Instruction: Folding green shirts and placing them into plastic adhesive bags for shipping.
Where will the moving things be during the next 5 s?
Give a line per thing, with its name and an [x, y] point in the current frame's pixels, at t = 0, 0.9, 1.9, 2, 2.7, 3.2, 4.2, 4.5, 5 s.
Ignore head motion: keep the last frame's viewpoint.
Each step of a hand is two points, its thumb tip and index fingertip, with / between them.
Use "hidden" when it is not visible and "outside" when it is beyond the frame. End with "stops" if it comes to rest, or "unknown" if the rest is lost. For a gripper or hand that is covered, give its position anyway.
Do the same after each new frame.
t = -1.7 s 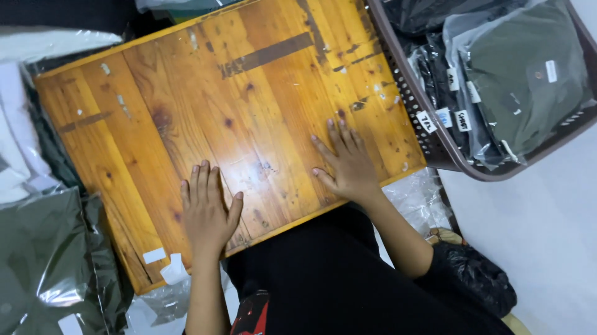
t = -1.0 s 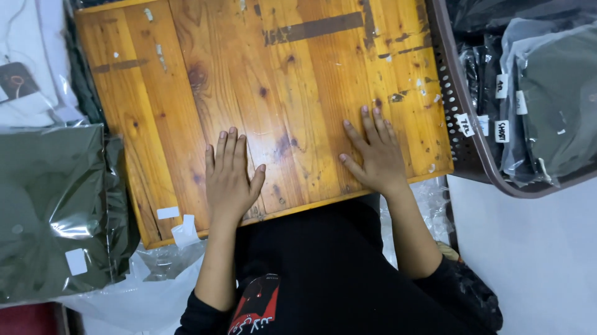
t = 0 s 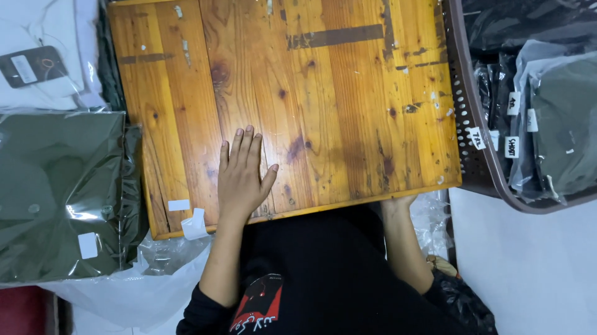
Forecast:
folded green shirt with hang tag: [569, 126] [569, 126] [569, 126] [569, 126] [585, 137] [465, 151] [314, 178] [323, 175] [339, 164]
clear plastic adhesive bag: [569, 126] [569, 126] [569, 126] [569, 126] [585, 137] [465, 151] [314, 178] [323, 174] [338, 163]
white SHORT sticker: [552, 187] [552, 187] [552, 187] [552, 187] [491, 207] [450, 221] [243, 239] [245, 241] [257, 232]
white size sticker with blue writing: [532, 121] [532, 121] [532, 121] [532, 121] [462, 122] [416, 123] [225, 172] [229, 175] [247, 161]
left hand: [278, 167]/[260, 137] [279, 166]/[261, 136] [289, 165]/[274, 137] [310, 158]/[301, 132] [520, 182]/[527, 168] [460, 145]/[478, 142] [245, 186]/[241, 168] [230, 181]/[233, 173] [240, 176]/[229, 163]
right hand: [443, 168]/[413, 146] [443, 164]/[417, 142] [438, 202]/[441, 206] [471, 215]/[477, 223] [562, 189]/[568, 174] [582, 191]/[595, 173] [371, 175]/[367, 157] [370, 174]/[369, 161] [370, 171]/[373, 157]

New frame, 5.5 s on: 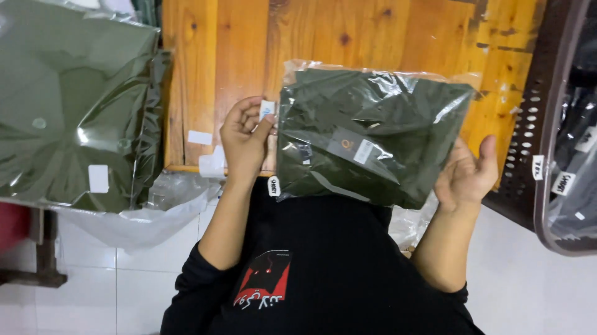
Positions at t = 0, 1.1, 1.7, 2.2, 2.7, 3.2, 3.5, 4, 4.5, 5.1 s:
folded green shirt with hang tag: [371, 137] [359, 136] [356, 139] [356, 136] [357, 141] [357, 155] [357, 161] [353, 158] [355, 152] [378, 136]
clear plastic adhesive bag: [371, 135] [359, 134] [356, 137] [356, 134] [357, 141] [357, 153] [357, 157] [353, 155] [356, 149] [365, 131]
white SHORT sticker: [273, 186] [274, 187] [274, 190] [275, 186] [269, 186] [270, 197] [270, 195] [270, 195] [270, 194] [284, 178]
white size sticker with blue writing: [268, 111] [273, 116] [268, 121] [270, 116] hidden hidden hidden hidden hidden [279, 103]
left hand: [273, 116]/[262, 100] [280, 111]/[277, 114] [280, 115]/[274, 112] [279, 112]/[273, 95] [304, 100]/[296, 75] [300, 138]/[298, 95] [298, 151]/[308, 119] [266, 112]/[315, 107] [301, 111]/[306, 107] [245, 66]/[239, 59]
right hand: [489, 139]/[439, 125] [345, 117]/[344, 85] [340, 119]/[341, 83] [419, 112]/[436, 97] [402, 163]/[416, 129] [428, 141]/[431, 125] [427, 131]/[426, 118] [422, 126]/[420, 113] [420, 124]/[418, 111] [465, 101]/[464, 88]

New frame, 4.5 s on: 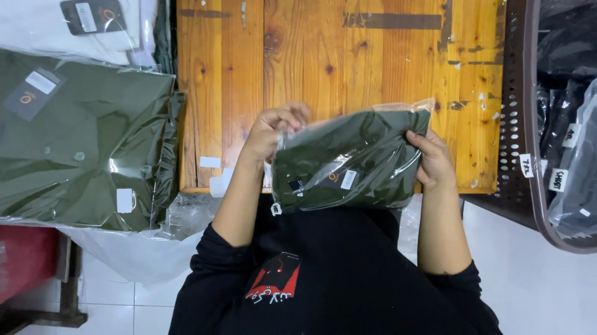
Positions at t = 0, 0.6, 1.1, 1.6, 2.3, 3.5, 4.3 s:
folded green shirt with hang tag: [349, 163] [367, 146] [378, 134] [386, 131] [378, 127] [375, 121] [376, 120]
clear plastic adhesive bag: [349, 160] [355, 143] [379, 133] [381, 128] [368, 127] [368, 120] [375, 119]
white SHORT sticker: [275, 209] [286, 194] [297, 159] [295, 164] [315, 166] [318, 151] [314, 152]
white size sticker with blue writing: hidden [278, 128] [312, 88] [304, 92] [312, 93] [324, 80] [338, 80]
left hand: [295, 130]/[299, 126] [245, 96]/[240, 91] [285, 106]/[284, 89] [295, 111]/[304, 115] [310, 140]/[308, 119] [332, 98]/[320, 78] [329, 95]/[319, 86]
right hand: [409, 135]/[406, 123] [446, 110]/[443, 99] [458, 111]/[453, 88] [468, 105]/[466, 83] [447, 131]/[446, 134] [456, 131]/[439, 136] [456, 132]/[444, 133]

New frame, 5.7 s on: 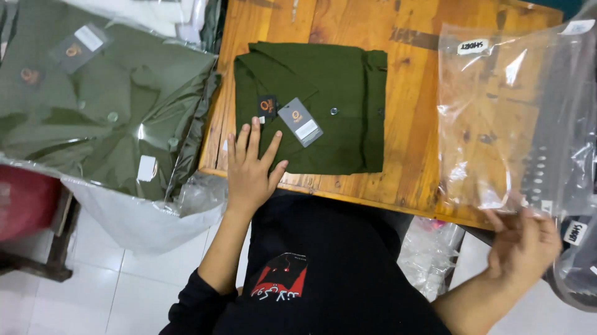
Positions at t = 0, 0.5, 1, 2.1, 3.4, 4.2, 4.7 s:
clear plastic adhesive bag: [511, 121] [432, 109] [432, 105] [366, 122] [439, 163] [398, 144] [384, 130]
white SHORT sticker: [472, 46] [408, 26] [433, 19] [325, 106] [374, 183] [422, 210] hidden
white size sticker with blue writing: [578, 27] [486, 21] hidden [400, 39] [436, 116] [356, 87] [341, 70]
left hand: [286, 159]/[281, 132] [262, 169]/[250, 165] [265, 170]/[258, 167] [331, 166]/[312, 132] [358, 185]/[370, 189] [330, 152]/[330, 146] [322, 138]/[318, 133]
right hand: [526, 209]/[529, 215] [448, 196]/[450, 179] [428, 197]/[438, 165] [399, 206]/[406, 174] [365, 187]/[383, 177] [420, 211]/[424, 208] [548, 273]/[551, 262]

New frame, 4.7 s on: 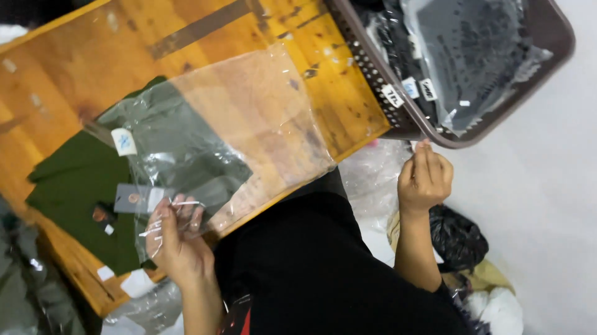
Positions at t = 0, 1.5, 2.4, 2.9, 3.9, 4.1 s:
clear plastic adhesive bag: [219, 149] [265, 155] [273, 180] [269, 176] [265, 171] [261, 169]
white size sticker with blue writing: [123, 141] [199, 153] [234, 205] [273, 183] [427, 137] [421, 139]
left hand: [165, 209]/[165, 202] [221, 219]/[212, 205] [244, 215]/[231, 219] [226, 215]/[231, 217] [201, 219]/[209, 227] [199, 221]/[205, 220]
right hand: [424, 153]/[419, 144] [262, 170]/[263, 158] [239, 215]/[230, 204] [273, 176]/[271, 169] [400, 140]/[416, 142] [421, 154]/[425, 140]

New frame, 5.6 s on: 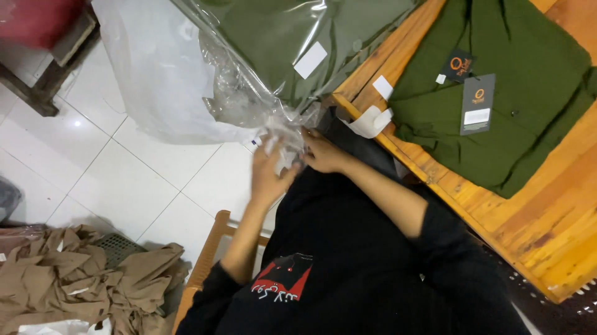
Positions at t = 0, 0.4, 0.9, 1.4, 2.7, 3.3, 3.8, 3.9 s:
folded green shirt with hang tag: [492, 93] [492, 93] [492, 93] [492, 93] [500, 134] [521, 136] stops
white paper scraps: hidden [282, 139] [293, 142] [311, 147] hidden hidden hidden hidden
left hand: [295, 162]/[279, 133] [304, 157]/[302, 143] [297, 142]/[297, 132] [319, 145]/[312, 146] [424, 182]/[417, 169] [536, 124]/[550, 73] [539, 163]/[567, 128] [524, 182]/[560, 159]
right hand: [300, 159]/[299, 130] [299, 152]/[295, 134] [356, 175]/[351, 151] [476, 184]/[503, 166] [530, 210]/[544, 199] [584, 127]/outside [548, 187]/outside [525, 182]/[576, 163]

